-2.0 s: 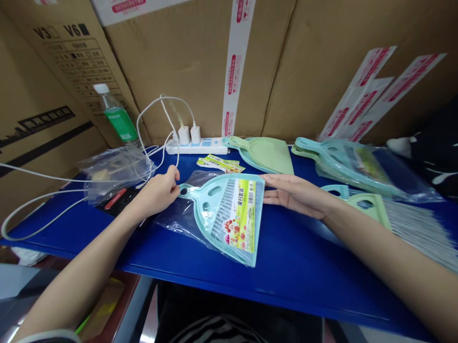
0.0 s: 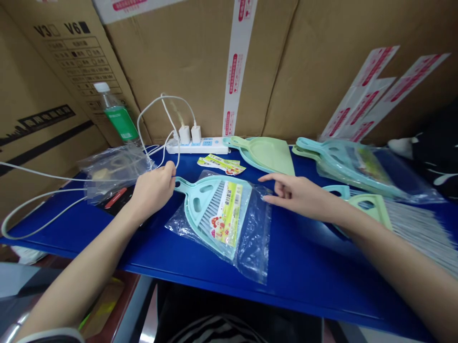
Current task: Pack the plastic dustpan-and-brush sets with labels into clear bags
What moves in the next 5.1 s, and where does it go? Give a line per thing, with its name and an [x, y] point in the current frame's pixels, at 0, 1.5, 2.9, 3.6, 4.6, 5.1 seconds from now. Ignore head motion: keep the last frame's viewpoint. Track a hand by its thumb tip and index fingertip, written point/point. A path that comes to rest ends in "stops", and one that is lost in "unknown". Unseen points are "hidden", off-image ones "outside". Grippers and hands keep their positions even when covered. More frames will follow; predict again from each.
left hand: [169, 179]/[171, 178] [182, 184]/[181, 189] [182, 184]/[181, 188] [182, 183]/[181, 189] [187, 184]/[190, 184] [187, 187]/[199, 179]
right hand: [261, 199]/[251, 186] [246, 212]/[235, 205] [249, 206]/[239, 207] [264, 189]/[251, 183] [269, 205]/[262, 205] [272, 209]/[269, 216]

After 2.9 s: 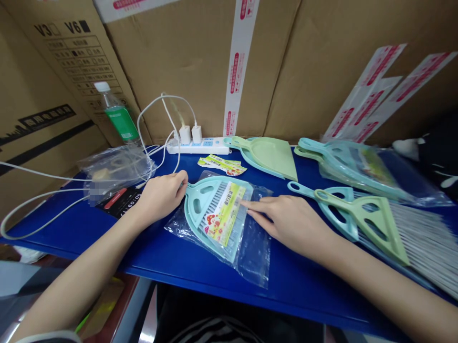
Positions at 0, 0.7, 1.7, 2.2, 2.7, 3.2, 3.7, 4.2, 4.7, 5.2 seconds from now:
blue dustpan-and-brush set with label in clear bag: [218, 212] [218, 213] [217, 216] [222, 212] [224, 213] [228, 215] [230, 217] [232, 216] [231, 215] [238, 215]
left hand: [182, 184]/[181, 189] [182, 183]/[181, 189] [188, 185]/[190, 185] [187, 188]/[200, 180] [196, 190]/[202, 188] [208, 215]/[213, 216] [206, 209]/[212, 215] [205, 224]/[209, 228] [200, 251]/[210, 231] [199, 223]/[213, 224]
right hand: [250, 208]/[240, 209] [265, 190]/[252, 184] [271, 207]/[264, 206] [274, 211]/[271, 219] [275, 219]/[278, 228] [280, 232]/[283, 235] [280, 245]/[293, 250] [262, 219]/[268, 221] [271, 238]/[271, 225] [294, 248]/[292, 243]

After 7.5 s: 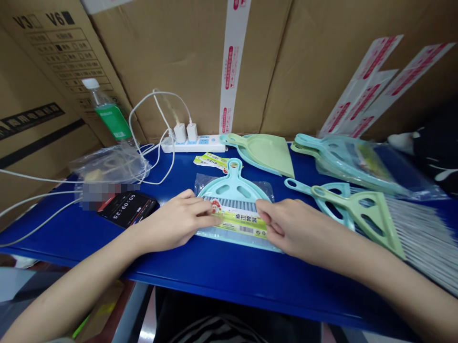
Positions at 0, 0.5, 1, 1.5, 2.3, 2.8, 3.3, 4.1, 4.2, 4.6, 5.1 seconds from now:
left hand: [202, 220]/[221, 223] [208, 222]/[226, 220] [192, 210]/[211, 218] [194, 209]/[192, 220] [190, 211]/[190, 216] [190, 212]/[188, 217] [200, 210]/[201, 216] [196, 214]/[214, 220] [192, 210]/[209, 218] [198, 211]/[193, 218] [191, 211]/[188, 214]
right hand: [271, 223]/[268, 228] [259, 226]/[232, 226] [285, 226]/[269, 234] [284, 217]/[276, 228] [272, 217]/[268, 218] [274, 218]/[272, 223] [257, 208]/[266, 219] [271, 220]/[259, 218] [275, 221]/[263, 213] [273, 222]/[262, 207] [272, 221]/[262, 212]

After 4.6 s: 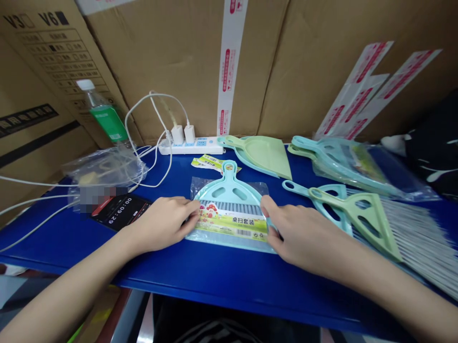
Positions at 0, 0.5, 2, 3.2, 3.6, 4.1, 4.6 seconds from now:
left hand: [196, 215]/[191, 222] [189, 215]/[186, 218] [192, 210]/[183, 220] [190, 211]/[187, 217] [190, 212]/[187, 217] [189, 212]/[188, 217] [196, 224]/[194, 232]
right hand: [272, 225]/[261, 210] [271, 224]/[261, 215] [270, 217]/[270, 218] [267, 216]/[269, 219] [267, 214]/[270, 218] [266, 213]/[268, 220] [273, 199]/[270, 206]

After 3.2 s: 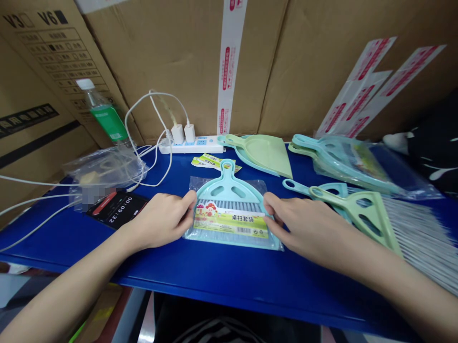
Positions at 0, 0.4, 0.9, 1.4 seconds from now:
left hand: [190, 210]/[187, 215] [190, 211]/[187, 216] [189, 211]/[188, 216] [196, 223]/[194, 230]
right hand: [267, 215]/[269, 218] [267, 213]/[270, 217] [266, 211]/[269, 218] [273, 198]/[270, 205]

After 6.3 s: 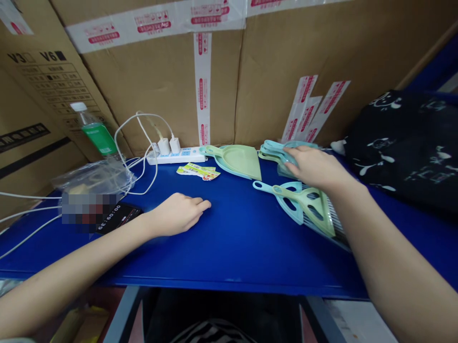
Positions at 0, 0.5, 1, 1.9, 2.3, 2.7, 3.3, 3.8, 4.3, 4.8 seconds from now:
green dustpan: [240, 160] [240, 160] [241, 159] [215, 186] [217, 198] [225, 211] [229, 214] [229, 216] [227, 216] [225, 213]
green hand brush with grey bristles: [326, 212] [326, 212] [326, 212] [307, 215] [291, 214] [270, 207] [253, 217] [248, 218] [230, 212] [219, 208]
blue hand brush: [296, 203] [296, 203] [296, 203] [294, 201] [296, 193] [280, 195] [272, 208] [271, 208] [274, 214] [286, 212]
left hand: [200, 212]/[204, 211] [225, 183]/[229, 179] [228, 166]/[230, 170] [193, 200]/[200, 205] [196, 213]/[197, 223] [206, 227]/[206, 237] [211, 226]/[212, 227] [211, 220]/[215, 221] [194, 201]/[199, 201] [181, 200]/[191, 199]
right hand: [284, 160]/[280, 151] [273, 167]/[266, 159] [274, 196]/[272, 188] [258, 189]/[253, 188] [242, 194]/[236, 194] [227, 197]/[212, 194] [237, 197]/[228, 191] [244, 228]/[229, 186] [272, 238]/[238, 185] [283, 230]/[249, 188]

